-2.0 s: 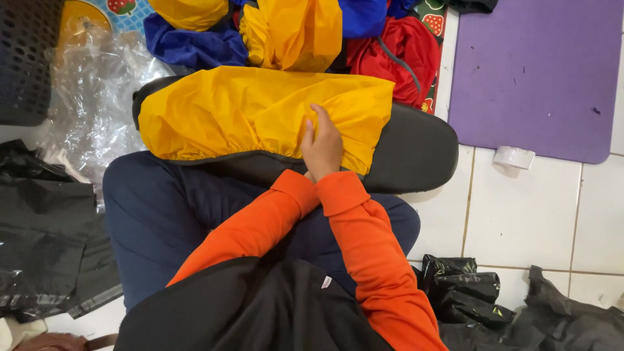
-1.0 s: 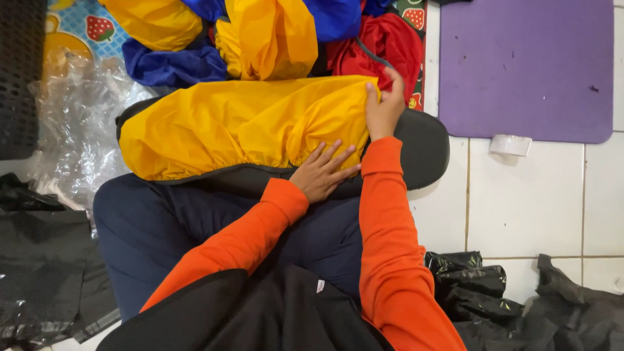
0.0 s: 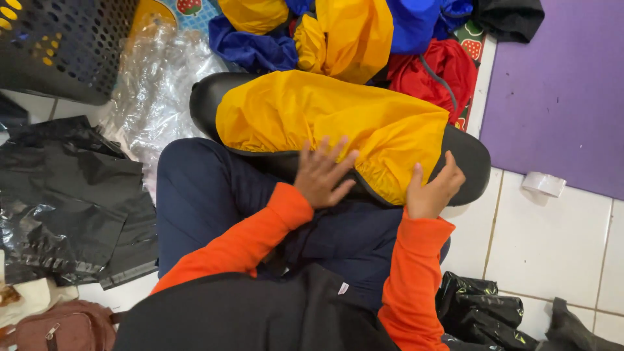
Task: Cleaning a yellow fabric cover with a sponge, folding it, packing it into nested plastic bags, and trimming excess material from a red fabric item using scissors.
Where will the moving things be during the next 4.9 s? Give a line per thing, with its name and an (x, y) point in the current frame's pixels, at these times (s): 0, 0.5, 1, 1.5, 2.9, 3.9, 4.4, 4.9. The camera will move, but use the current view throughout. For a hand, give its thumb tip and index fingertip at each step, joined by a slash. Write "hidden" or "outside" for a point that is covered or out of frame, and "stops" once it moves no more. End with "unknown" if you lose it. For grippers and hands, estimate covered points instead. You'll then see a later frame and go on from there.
yellow fabric cover: (331, 127) (349, 132) (358, 126) (374, 136) (363, 136) (357, 132) (365, 137) (368, 155)
left hand: (354, 182)/(358, 152) (253, 127)/(240, 151) (354, 141)/(347, 141) (322, 143)/(331, 136) (356, 176)/(371, 155) (348, 197)/(349, 186) (353, 193)/(357, 173) (344, 190)/(337, 175)
right hand: (418, 166)/(449, 152) (292, 169)/(306, 138) (376, 170)/(360, 164) (332, 155)/(336, 124) (429, 159)/(450, 155) (341, 156)/(345, 134) (379, 135)/(376, 130) (397, 200)/(412, 147)

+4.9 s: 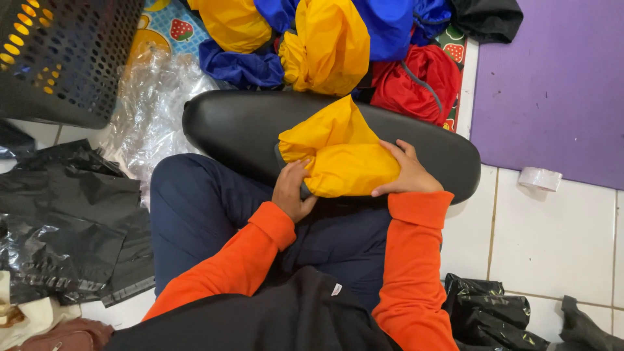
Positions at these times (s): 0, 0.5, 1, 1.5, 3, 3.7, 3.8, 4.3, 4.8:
yellow fabric cover: (338, 153) (344, 148) (333, 141) (339, 144) (347, 146) (342, 152) (337, 158) (323, 142) (324, 133)
left hand: (319, 190)/(310, 175) (304, 178)/(302, 156) (286, 140)/(283, 128) (325, 184)/(306, 128) (320, 163)/(313, 136) (327, 148)/(331, 95) (326, 138)/(336, 119) (296, 154)/(300, 163) (321, 145)/(319, 116)
right hand: (370, 194)/(382, 142) (365, 178)/(386, 121) (381, 118)/(372, 122) (379, 116)/(380, 141) (382, 161)/(412, 157) (347, 158)/(357, 139) (341, 150)/(344, 140) (342, 147)/(340, 165) (344, 134)/(347, 167)

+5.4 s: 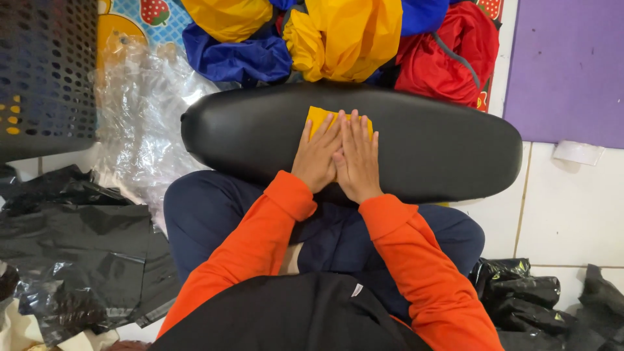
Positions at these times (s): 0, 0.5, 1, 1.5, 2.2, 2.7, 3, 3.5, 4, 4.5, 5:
yellow fabric cover: (338, 135) (334, 150) (337, 179) (335, 175) (333, 171) (344, 169) (388, 160) (445, 164) (437, 153) (453, 141) (463, 143)
clear plastic bag: hidden hidden hidden hidden (147, 83) (226, 95) (242, 142) (419, 129) (319, 148) (331, 161) (338, 158)
left hand: (343, 149)/(352, 123) (332, 143)/(318, 112) (335, 161)/(338, 122) (183, 88)/(162, 74) (139, 72)/(133, 68) (258, 130)/(246, 151) (186, 138)/(216, 149) (367, 115)/(392, 137) (236, 143)/(225, 150) (381, 189)/(383, 169) (375, 155)/(378, 142)
right hand: (336, 153)/(345, 119) (333, 150)/(345, 120) (337, 172)/(344, 147) (330, 167)/(344, 152) (332, 165)/(347, 151) (347, 166)/(351, 152) (386, 157)/(391, 138) (452, 155)/(454, 133) (439, 146)/(454, 126) (455, 132)/(477, 120) (466, 137)/(483, 119)

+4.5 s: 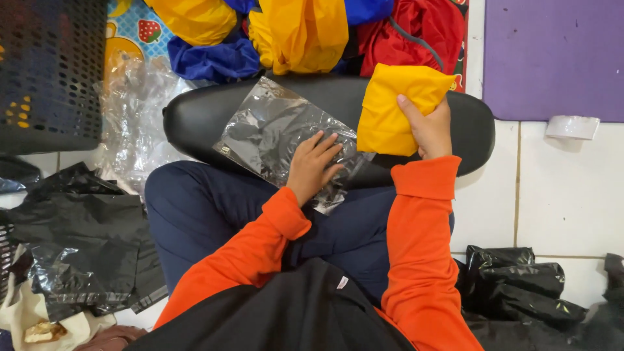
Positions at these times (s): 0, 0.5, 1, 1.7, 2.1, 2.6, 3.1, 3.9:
yellow fabric cover: (400, 108) (403, 106) (370, 134) (363, 124) (352, 137) (329, 231) (364, 341) (385, 311)
clear plastic bag: (291, 141) (289, 132) (285, 129) (281, 125) (270, 124) (270, 174) (325, 249) (372, 216)
left hand: (343, 165)/(341, 145) (323, 127)/(324, 114) (325, 115)/(323, 104) (337, 134)/(330, 108) (318, 145)/(325, 123) (307, 223)/(317, 213) outside (366, 327)/(337, 279)
right hand: (397, 98)/(421, 86) (401, 98)/(419, 81) (368, 125)/(384, 111) (359, 114)/(379, 104) (346, 129)/(368, 108) (324, 218)/(355, 210) (370, 331)/(394, 316) (395, 311)/(404, 290)

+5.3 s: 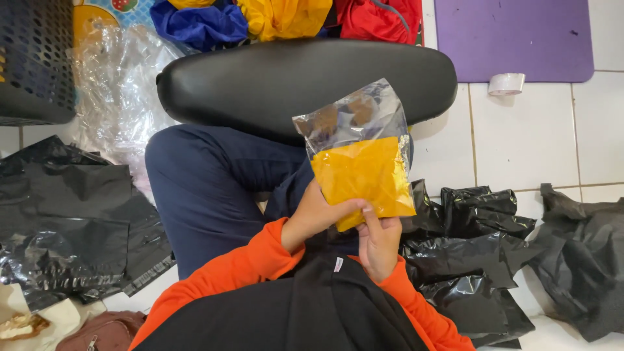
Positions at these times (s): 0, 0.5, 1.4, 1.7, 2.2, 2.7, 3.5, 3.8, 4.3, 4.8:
yellow fabric cover: (363, 181) (362, 156) (293, 99) (281, 89) (279, 81) (274, 64) (272, 58) (273, 67) (277, 77) (270, 73)
clear plastic bag: (356, 154) (353, 132) (293, 107) (288, 103) (286, 108) (282, 95) (279, 76) (275, 69) (279, 79) (272, 74)
left hand: (369, 204)/(351, 175) (368, 225)/(347, 169) (285, 150)/(262, 134) (282, 157)/(267, 135) (245, 131)/(215, 97) (249, 110)/(251, 115) (247, 99)/(249, 99) (238, 77)/(242, 92) (239, 90)/(242, 103) (260, 86)/(248, 59)
right hand: (367, 204)/(373, 194) (367, 176)/(376, 166) (303, 129)/(307, 113) (285, 132)/(290, 102) (326, 173)/(319, 157) (319, 108)/(323, 109) (326, 86)/(320, 91) (327, 77)/(322, 90) (318, 79)/(320, 93) (265, 88)/(257, 59)

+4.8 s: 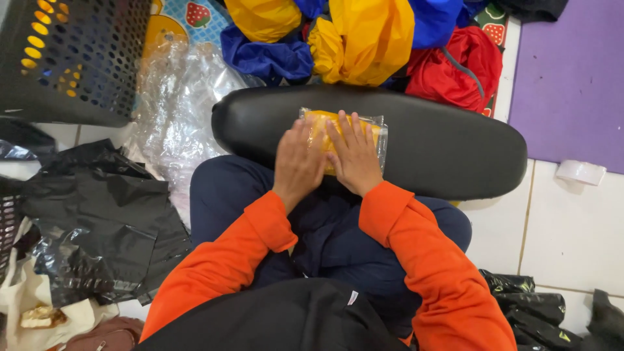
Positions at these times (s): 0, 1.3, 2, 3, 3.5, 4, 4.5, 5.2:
yellow fabric cover: (339, 142) (335, 151) (330, 153) (436, 128) (450, 122) (422, 122) (414, 112) (425, 123)
clear plastic bag: (341, 142) (334, 151) (329, 152) (438, 122) (452, 115) (423, 118) (417, 107) (429, 122)
black plastic mailer bag: hidden hidden (114, 225) (315, 129) (318, 135) (313, 136) (310, 138) (324, 143)
left hand: (325, 152)/(322, 126) (132, 190)/(113, 181) (107, 240)/(90, 253) (324, 124)/(316, 139) (357, 131)/(351, 141) (350, 141)/(361, 127) (358, 139)/(365, 120) (380, 156)/(386, 123)
right hand: (329, 151)/(330, 121) (344, 141)/(355, 124) (341, 147)/(353, 127) (464, 131)/(461, 110) (469, 136)/(483, 114) (419, 135)/(443, 119) (413, 127)/(433, 116) (416, 133)/(436, 128)

